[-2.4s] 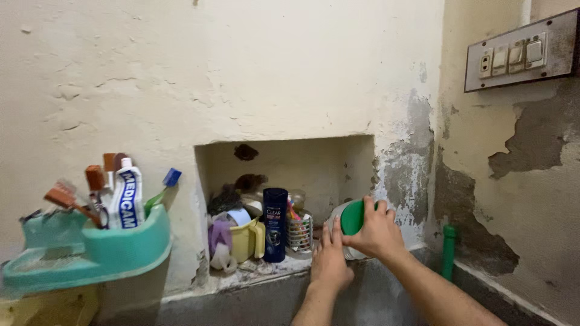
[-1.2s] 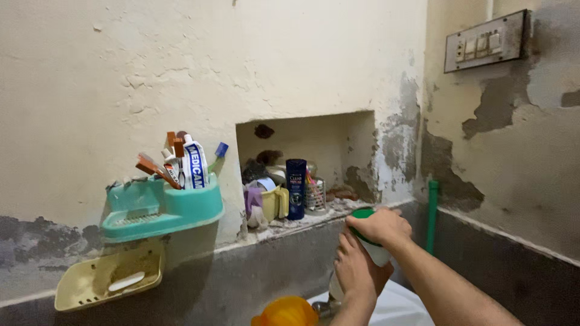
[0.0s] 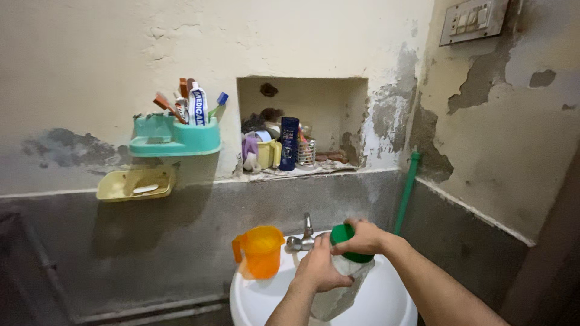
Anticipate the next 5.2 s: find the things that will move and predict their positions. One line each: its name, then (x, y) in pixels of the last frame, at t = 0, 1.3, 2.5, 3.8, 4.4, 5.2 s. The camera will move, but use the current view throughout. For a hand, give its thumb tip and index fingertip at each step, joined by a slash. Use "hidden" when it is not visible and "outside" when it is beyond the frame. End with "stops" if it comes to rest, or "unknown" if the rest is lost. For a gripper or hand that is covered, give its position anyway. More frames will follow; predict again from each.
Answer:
clear plastic jar of white powder: (343, 279) outside outside outside outside outside
green jar lid: (352, 243) (305, 303) (285, 305) (311, 297) (305, 302) (305, 286)
left hand: (351, 285)/(328, 234) outside/(283, 284) outside/(272, 291) outside/(275, 296) outside/(272, 299) (260, 304)/(264, 306)
right hand: (338, 253)/(349, 223) (286, 325)/(307, 273) outside/(276, 278) outside/(305, 288) outside/(297, 296) outside/(300, 290)

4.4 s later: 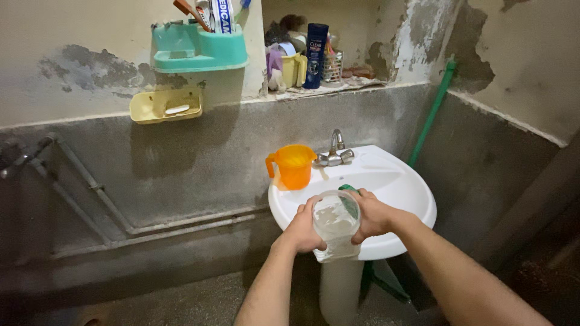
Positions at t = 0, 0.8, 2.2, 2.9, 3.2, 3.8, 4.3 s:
clear plastic jar of white powder: (336, 228) (341, 217) (337, 236) (336, 237) (334, 234) (336, 228) (359, 237)
green jar lid: (350, 197) (352, 183) (339, 196) (340, 196) (342, 195) (358, 198) (389, 213)
left hand: (324, 250)/(319, 197) (314, 198)/(317, 199) (338, 244)/(337, 234) (340, 244)/(340, 239) (338, 241)/(338, 239) (344, 234)/(346, 233) (370, 226)/(377, 225)
right hand: (356, 244)/(341, 194) (370, 236)/(347, 187) (361, 249)/(332, 204) (364, 248)/(333, 205) (355, 252)/(333, 204) (355, 254)/(351, 202) (364, 264)/(381, 208)

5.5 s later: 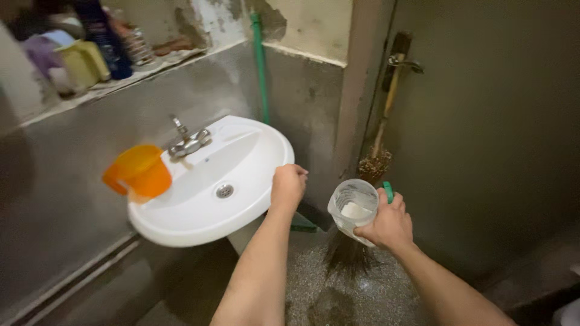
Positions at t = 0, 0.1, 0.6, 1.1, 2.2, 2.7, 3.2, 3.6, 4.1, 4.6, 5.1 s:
clear plastic jar of white powder: (353, 209) (353, 208) (360, 205) (385, 221) (434, 273) (374, 257) (319, 248) (315, 253) (341, 292) outside outside
green jar lid: (388, 192) (388, 191) (397, 195) (428, 220) (492, 275) (421, 252) (359, 243) (356, 253) (394, 306) outside outside
left hand: (303, 177)/(305, 172) (297, 174)/(297, 169) (301, 178)/(301, 177) (325, 199)/(326, 196) (376, 250)/(381, 245) (316, 240)/(321, 235) (267, 233)/(272, 228) (260, 245)/(270, 237) (300, 292)/(306, 281) outside outside
right hand: (357, 232)/(382, 190) (358, 232)/(384, 190) (358, 228)/(392, 191) (378, 247)/(422, 214) (427, 302)/(483, 266) (371, 287)/(414, 247) (313, 277)/(354, 238) (305, 284)/(351, 248) outside/(389, 294) outside outside

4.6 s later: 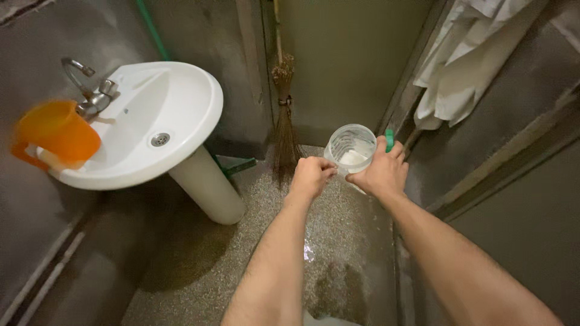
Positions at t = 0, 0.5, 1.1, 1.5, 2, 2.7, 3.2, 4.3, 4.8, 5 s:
clear plastic jar of white powder: (351, 152) (328, 162) (252, 169) (208, 180) (191, 184) (162, 190) (144, 201) (224, 256) (221, 294) (204, 293)
green jar lid: (389, 140) (364, 148) (286, 153) (242, 161) (224, 163) (192, 168) (174, 184) (261, 249) (256, 272) (239, 268)
left hand: (334, 172)/(334, 168) (297, 184)/(304, 175) (214, 193)/(223, 182) (163, 196)/(172, 185) (124, 207)/(133, 194) (80, 205)/(83, 212) (79, 218)/(73, 221) (173, 230)/(184, 226) (269, 284)/(278, 272) (257, 295)/(269, 282)
right hand: (349, 177)/(383, 137) (329, 188)/(359, 143) (253, 200)/(281, 150) (212, 210)/(237, 157) (198, 215)/(221, 160) (167, 218)/(188, 165) (146, 234)/(173, 180) (216, 288)/(256, 243) outside/(249, 272) outside/(229, 270)

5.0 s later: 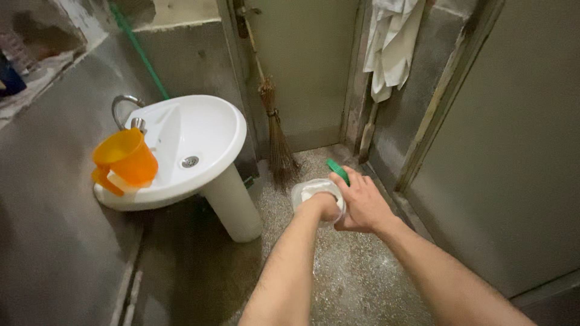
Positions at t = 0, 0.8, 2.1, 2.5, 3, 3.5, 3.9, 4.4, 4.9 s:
clear plastic jar of white powder: (318, 200) (295, 202) (358, 201) (410, 203) (440, 217) (448, 229) (469, 251) (470, 270) (440, 274)
green jar lid: (338, 171) (318, 174) (391, 185) (449, 198) (491, 218) (502, 232) (530, 264) (537, 288) (501, 291)
left hand: (338, 215)/(339, 208) (320, 223)/(325, 208) (382, 197)/(388, 208) (414, 199)/(419, 195) (392, 182)/(397, 180) (377, 190)/(379, 188) (428, 217)/(427, 215) (392, 217)/(394, 217) (360, 229)/(363, 229)
right hand: (339, 224)/(333, 174) (310, 226)/(312, 176) (367, 232)/(383, 184) (398, 230)/(443, 194) (429, 242)/(484, 214) (438, 255)/(495, 226) (453, 278)/(524, 256) (452, 297)/(531, 280) (424, 302)/(494, 281)

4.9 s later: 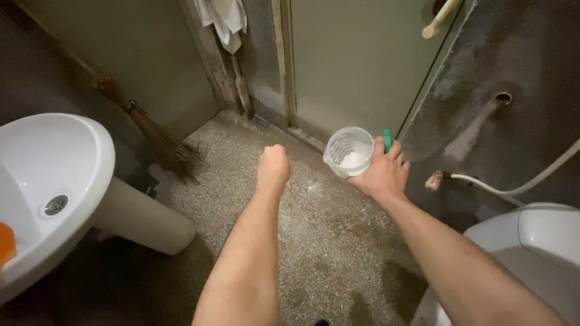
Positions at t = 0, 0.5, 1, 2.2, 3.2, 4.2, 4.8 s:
clear plastic jar of white powder: (349, 154) (389, 159) (426, 173) (326, 224) (267, 284) (301, 304) (313, 315)
green jar lid: (387, 140) (433, 147) (479, 162) (362, 198) (300, 247) (338, 271) (349, 275)
left hand: (279, 157)/(282, 156) (348, 173)/(353, 168) (393, 201)/(398, 195) (268, 270)/(270, 265) outside outside outside
right hand: (348, 180)/(381, 137) (384, 188)/(428, 143) (419, 201)/(472, 157) (337, 256)/(354, 195) (283, 319)/(293, 245) outside/(330, 269) outside/(340, 272)

